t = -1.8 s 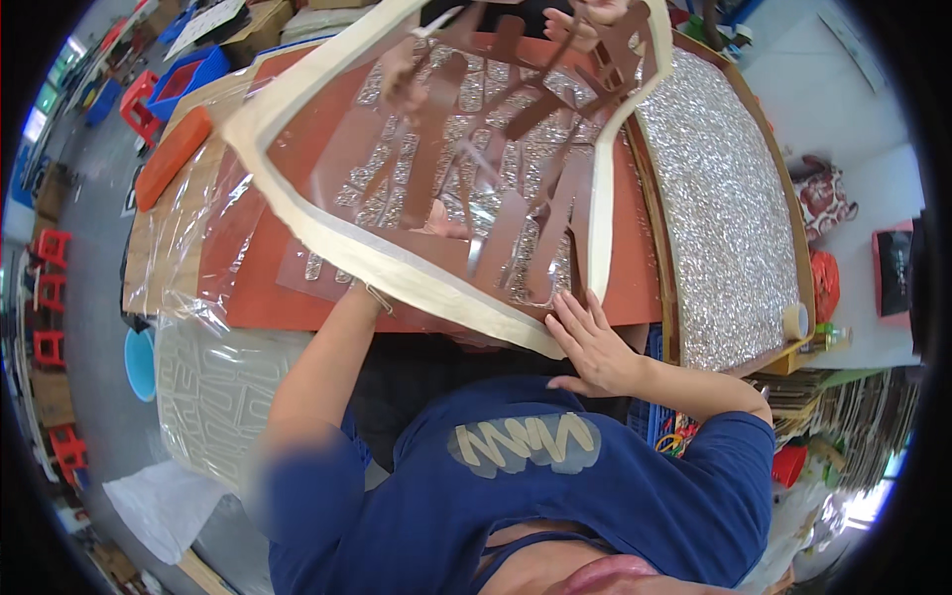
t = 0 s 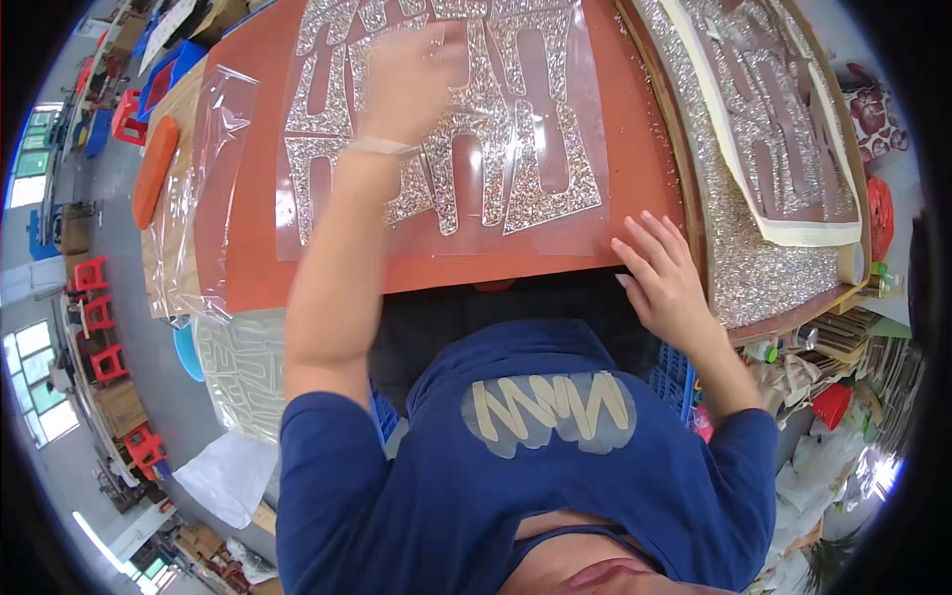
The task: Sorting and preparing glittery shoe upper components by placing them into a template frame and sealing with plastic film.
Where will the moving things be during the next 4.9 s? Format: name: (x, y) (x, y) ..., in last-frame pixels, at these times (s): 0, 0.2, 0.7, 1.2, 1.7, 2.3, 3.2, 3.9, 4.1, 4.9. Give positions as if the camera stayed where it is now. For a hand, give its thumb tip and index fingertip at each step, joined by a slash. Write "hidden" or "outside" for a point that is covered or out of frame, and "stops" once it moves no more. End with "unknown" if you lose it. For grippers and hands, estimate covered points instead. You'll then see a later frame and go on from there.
left hand: (457, 64)/(449, 36) (289, 187)/(263, 181) (307, 245)/(288, 256) (338, 263)/(326, 254) (389, 275)/(382, 259) (346, 274)/(337, 267) (501, 271)/(484, 242) (502, 278)/(474, 234) (543, 285)/(525, 220) (555, 284)/(540, 213)
right hand: (637, 274)/(624, 244) (622, 278)/(614, 247) (650, 240)/(637, 224) (745, 268)/(745, 258) (440, 253)/(431, 241) (499, 244)/(490, 230) (545, 230)/(541, 216) (725, 239)/(730, 230) (727, 246)/(730, 241) (733, 239)/(735, 235)

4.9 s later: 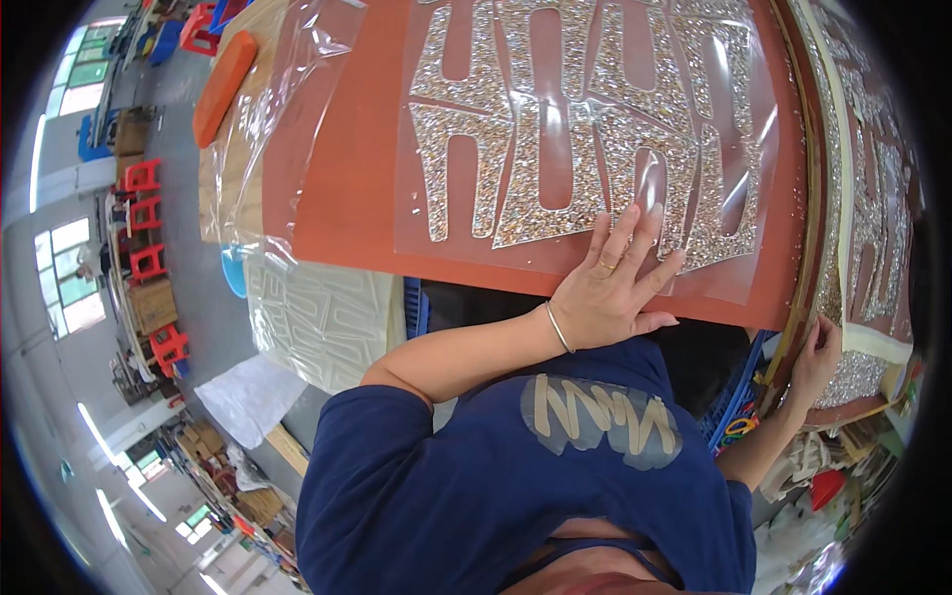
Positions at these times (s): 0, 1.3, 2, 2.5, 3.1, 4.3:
clear plastic film: (275, 126) (278, 121) (281, 109) (288, 114) (278, 132) (260, 141)
left hand: (667, 325)/(678, 251) (276, 229)/(262, 227) (280, 218)/(280, 226) (256, 227)/(274, 216) (231, 234)/(246, 236) (223, 263)/(228, 240)
right hand: (818, 322)/(820, 318) (809, 312)/(811, 315) (750, 136)/(751, 136) (749, 150)/(747, 138) (793, 115)/(796, 109) (338, 197)/(331, 242)

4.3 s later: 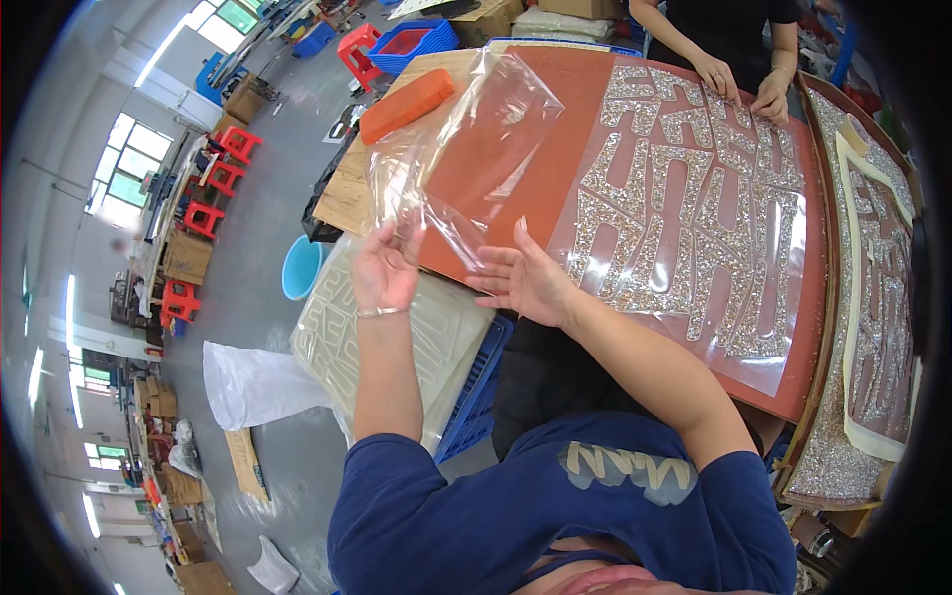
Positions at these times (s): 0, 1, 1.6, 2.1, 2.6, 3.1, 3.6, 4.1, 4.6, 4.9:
clear plastic film: (461, 156) (433, 187) (474, 198) (486, 197) (494, 203) (479, 219) (480, 224) (498, 211) (496, 213) (508, 203)
left hand: (380, 226)/(394, 211) (365, 274)/(372, 272) (397, 281)/(400, 279) (417, 287)/(451, 284) (514, 312)/(532, 316) (527, 326)/(552, 344) (324, 245)/(332, 263) (444, 235)/(401, 191) (444, 248)/(418, 229) (441, 246)/(428, 244)
right hand: (514, 227)/(479, 262) (507, 159)/(507, 190) (523, 253)/(530, 240) (533, 250)/(537, 231) (539, 264)/(540, 242) (560, 285)/(567, 254) (552, 298)/(557, 262) (552, 301)/(556, 273) (553, 304)/(553, 282) (567, 298)/(562, 283)

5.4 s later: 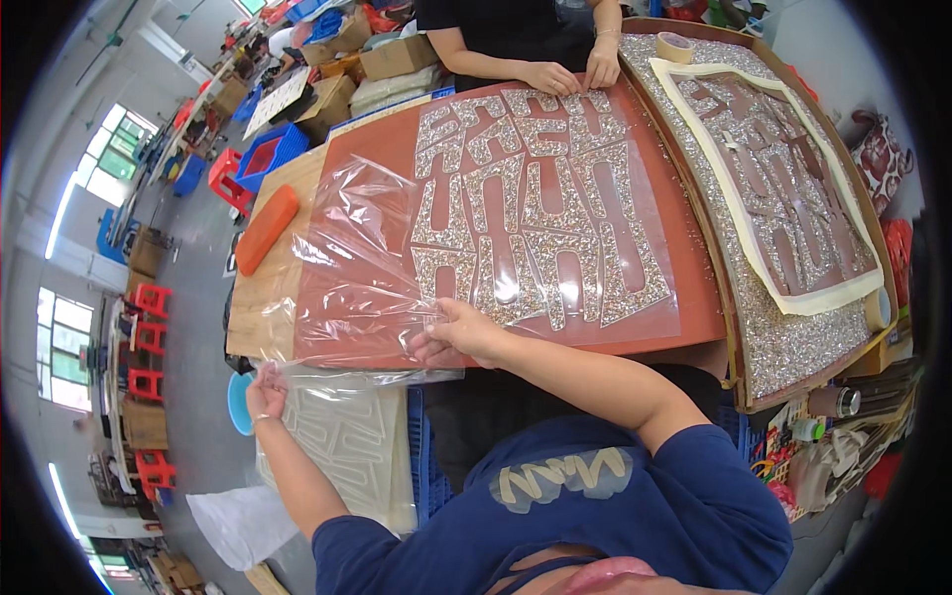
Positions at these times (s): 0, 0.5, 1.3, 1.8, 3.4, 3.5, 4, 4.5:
clear plastic film: (354, 283) (358, 289) (327, 285) (315, 291) (519, 239) (521, 242) (539, 243) (534, 240)
left hand: (260, 370)/(265, 365) (267, 379)/(271, 381) (187, 409)/(195, 409) (180, 441)/(189, 438) (323, 334)/(331, 334) (330, 331)/(338, 334) (367, 323)/(368, 334) (375, 308)/(377, 322)
right hand: (431, 325)/(421, 312) (429, 334)/(426, 304) (451, 342)/(441, 311) (457, 348)/(445, 319) (674, 305)/(654, 304) (674, 302)/(654, 303) (668, 318)/(658, 323) (668, 287)/(657, 282)

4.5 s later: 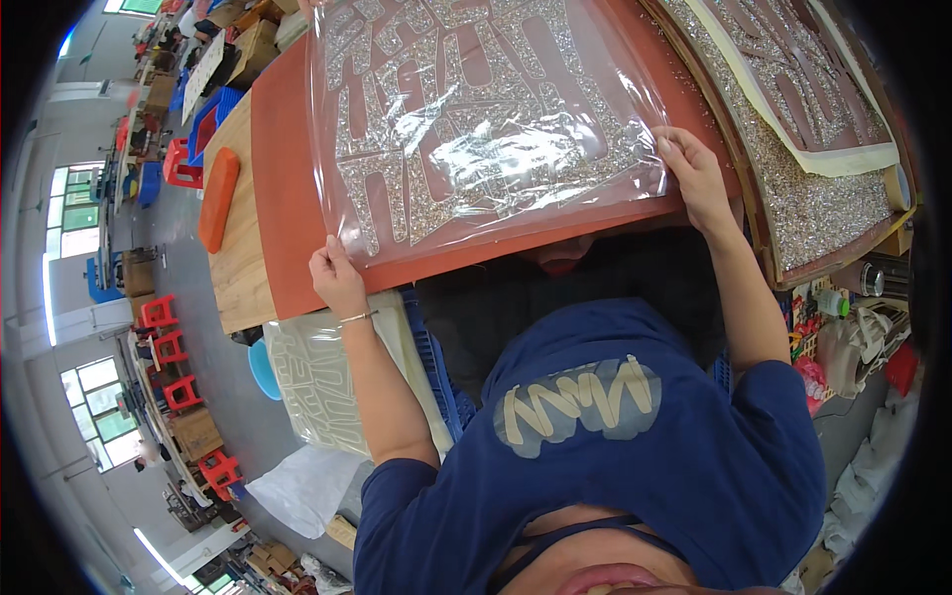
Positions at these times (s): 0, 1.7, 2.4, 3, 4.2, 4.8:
clear plastic film: (483, 112) (472, 114) (472, 124) (473, 124) (463, 109) (460, 85)
left hand: (334, 238)/(342, 251) (326, 244)/(338, 253) (336, 246)/(344, 256) (343, 244)/(343, 251) (354, 248)/(343, 252) (365, 240)/(356, 227)
right hand: (661, 141)/(647, 137) (665, 149)/(654, 129) (658, 168)/(648, 155) (652, 173)/(642, 162) (667, 198)/(658, 176) (668, 241)/(646, 212)

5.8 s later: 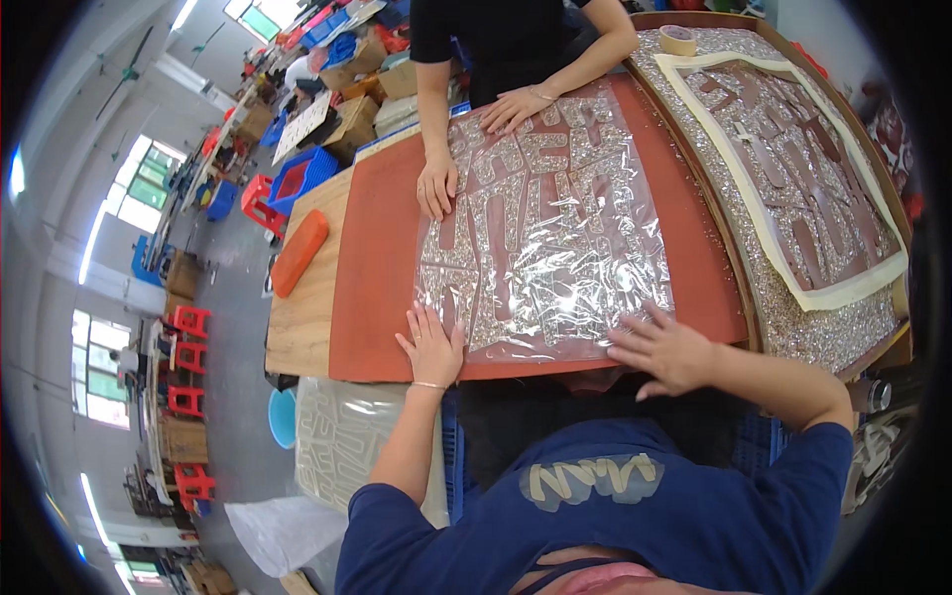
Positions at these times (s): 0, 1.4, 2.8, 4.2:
clear sheet with shoe upper outlines: (354, 443) (354, 443) (335, 431) (466, 262)
left hand: (457, 326)/(423, 308) (415, 436)/(404, 428) (432, 421)/(408, 393) (648, 340)/(654, 318)
right hand: (635, 388)/(615, 345) (706, 262)/(707, 243) (718, 246)/(714, 230) (711, 248)/(712, 244)

